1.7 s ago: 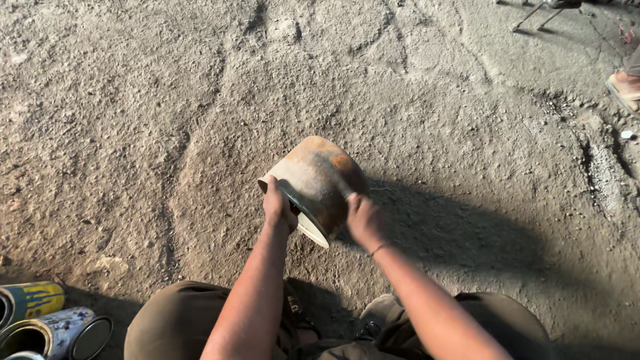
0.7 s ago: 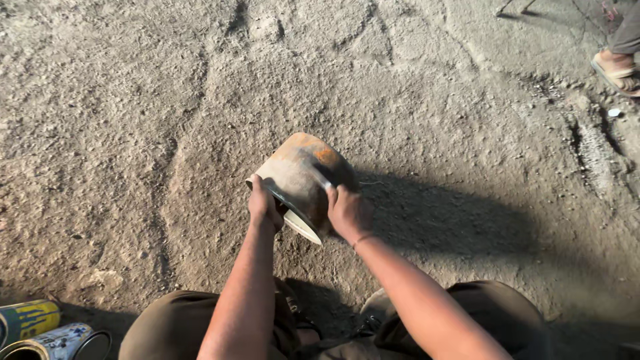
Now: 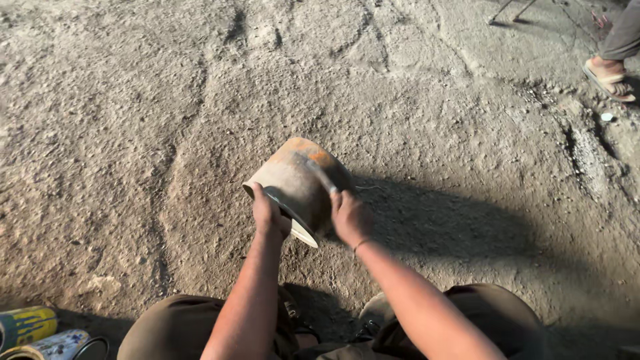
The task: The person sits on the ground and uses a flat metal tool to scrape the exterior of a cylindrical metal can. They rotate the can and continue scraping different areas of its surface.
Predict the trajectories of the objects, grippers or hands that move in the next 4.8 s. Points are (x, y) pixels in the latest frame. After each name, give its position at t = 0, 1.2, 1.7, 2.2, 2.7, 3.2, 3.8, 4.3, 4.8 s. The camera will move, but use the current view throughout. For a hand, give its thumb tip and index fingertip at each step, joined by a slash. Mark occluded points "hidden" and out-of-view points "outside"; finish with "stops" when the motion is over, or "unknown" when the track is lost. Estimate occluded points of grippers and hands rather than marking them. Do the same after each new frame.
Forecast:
flat metal scraper blade: (321, 176) (319, 182) (308, 218) (321, 179) (329, 169) (305, 219) (311, 178) (307, 195) (305, 170)
left hand: (255, 190)/(276, 192) (257, 192)/(280, 190) (261, 193)/(286, 191) (262, 195)/(284, 196) (264, 195)/(285, 197) (258, 200)/(281, 187) (263, 199)/(283, 192) stops
right hand: (331, 208)/(335, 219) (329, 207)/(331, 214) (328, 212)/(330, 214) (331, 199)/(338, 209) (333, 194)/(340, 207) (321, 221)/(325, 229) (319, 204)/(324, 216) stops

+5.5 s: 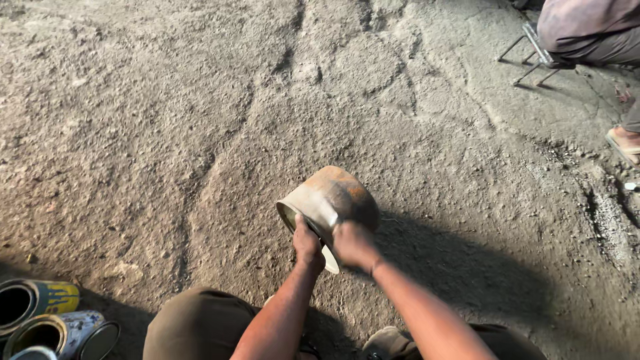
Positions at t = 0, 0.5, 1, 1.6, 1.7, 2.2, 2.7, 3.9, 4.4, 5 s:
flat metal scraper blade: (328, 212) (340, 196) (329, 231) (332, 216) (325, 227) (339, 204) (340, 218) (346, 206) (341, 225) (337, 216)
right hand: (338, 222)/(341, 235) (346, 220)/(349, 232) (342, 233)/(346, 241) (344, 230)/(346, 239) (340, 231)/(344, 239) (345, 226)/(347, 236) (347, 233)/(352, 243) (350, 237)/(353, 243) (351, 235)/(353, 245) (347, 228)/(352, 236)

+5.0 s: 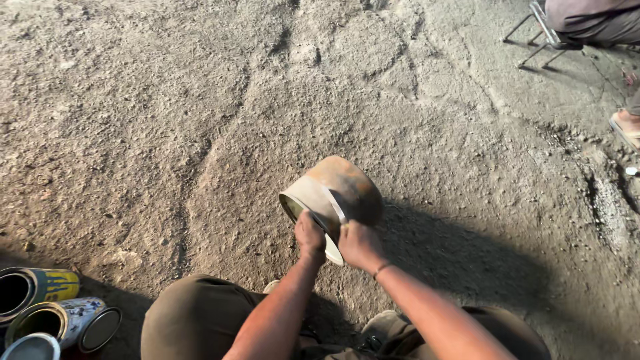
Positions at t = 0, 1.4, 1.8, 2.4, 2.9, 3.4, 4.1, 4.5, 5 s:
flat metal scraper blade: (335, 206) (335, 206) (334, 200) (324, 216) (342, 186) (325, 218) (336, 205) (341, 191) (330, 212)
left hand: (303, 210)/(317, 214) (313, 218)/(324, 225) (315, 219)/(326, 229) (315, 219)/(325, 229) (315, 221)/(325, 231) (318, 222)/(326, 235) (317, 221)/(327, 231) stops
right hand: (345, 218)/(350, 226) (343, 218)/(348, 229) (344, 217)/(348, 228) (342, 223)/(345, 230) (343, 222)/(344, 230) (348, 229)/(352, 230) (342, 228)/(348, 233) (347, 214)/(351, 224) (342, 232)/(345, 240)

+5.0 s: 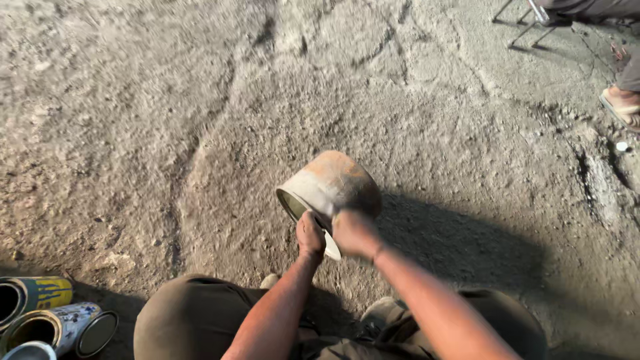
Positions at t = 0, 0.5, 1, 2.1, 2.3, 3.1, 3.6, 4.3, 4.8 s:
flat metal scraper blade: (326, 203) (332, 204) (338, 181) (325, 210) (330, 195) (332, 181) (333, 209) (343, 191) (339, 208)
right hand: (339, 223)/(343, 231) (342, 214)/(347, 223) (345, 209)/(349, 220) (341, 218)/(347, 226) (347, 215)/(349, 221) (341, 212)/(346, 219) (342, 220)/(347, 226) (346, 218)/(349, 226) (346, 225)/(350, 227)

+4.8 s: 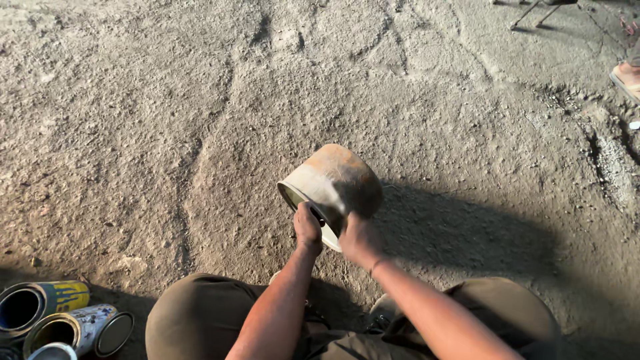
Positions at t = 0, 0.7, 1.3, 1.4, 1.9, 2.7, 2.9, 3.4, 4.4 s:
rusty cylindrical metal can: (330, 192) (330, 192) (327, 191) (328, 191) (327, 191) (327, 192) (324, 187) (317, 200) (308, 200)
flat metal scraper blade: (338, 200) (343, 187) (347, 177) (333, 211) (342, 184) (337, 201) (357, 184) (332, 213) (318, 186)
left hand: (305, 200)/(316, 205) (302, 199)/(314, 201) (299, 201)/(312, 203) (299, 200)/(313, 202) (300, 200)/(312, 203) (295, 197)/(309, 199) (293, 196)/(310, 197) (283, 190)/(301, 197) (258, 190)/(276, 195)
right hand: (346, 217)/(350, 218) (347, 217)/(351, 221) (348, 204)/(350, 214) (345, 213)/(348, 220) (350, 211)/(350, 221) (351, 216)/(358, 221) (363, 210)/(368, 216) (345, 212)/(347, 213) (329, 213)/(329, 229)

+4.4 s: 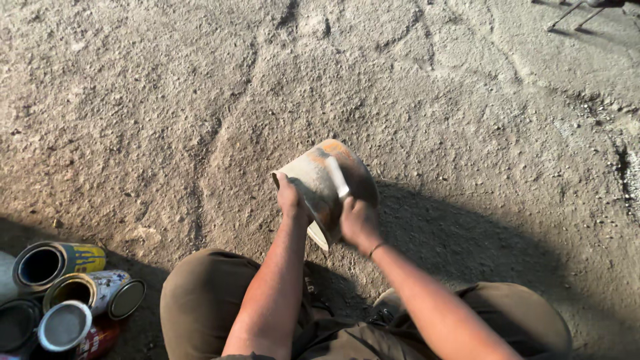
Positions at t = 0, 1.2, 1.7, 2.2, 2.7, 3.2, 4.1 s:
flat metal scraper blade: (337, 177) (314, 215) (320, 188) (318, 188) (314, 199) (326, 172) (315, 203)
right hand: (346, 205)/(343, 222) (333, 210)/(338, 222) (328, 205)/(332, 219) (330, 198)/(337, 211) (331, 200)/(337, 212) (333, 195)/(337, 209) (328, 203)/(334, 218)

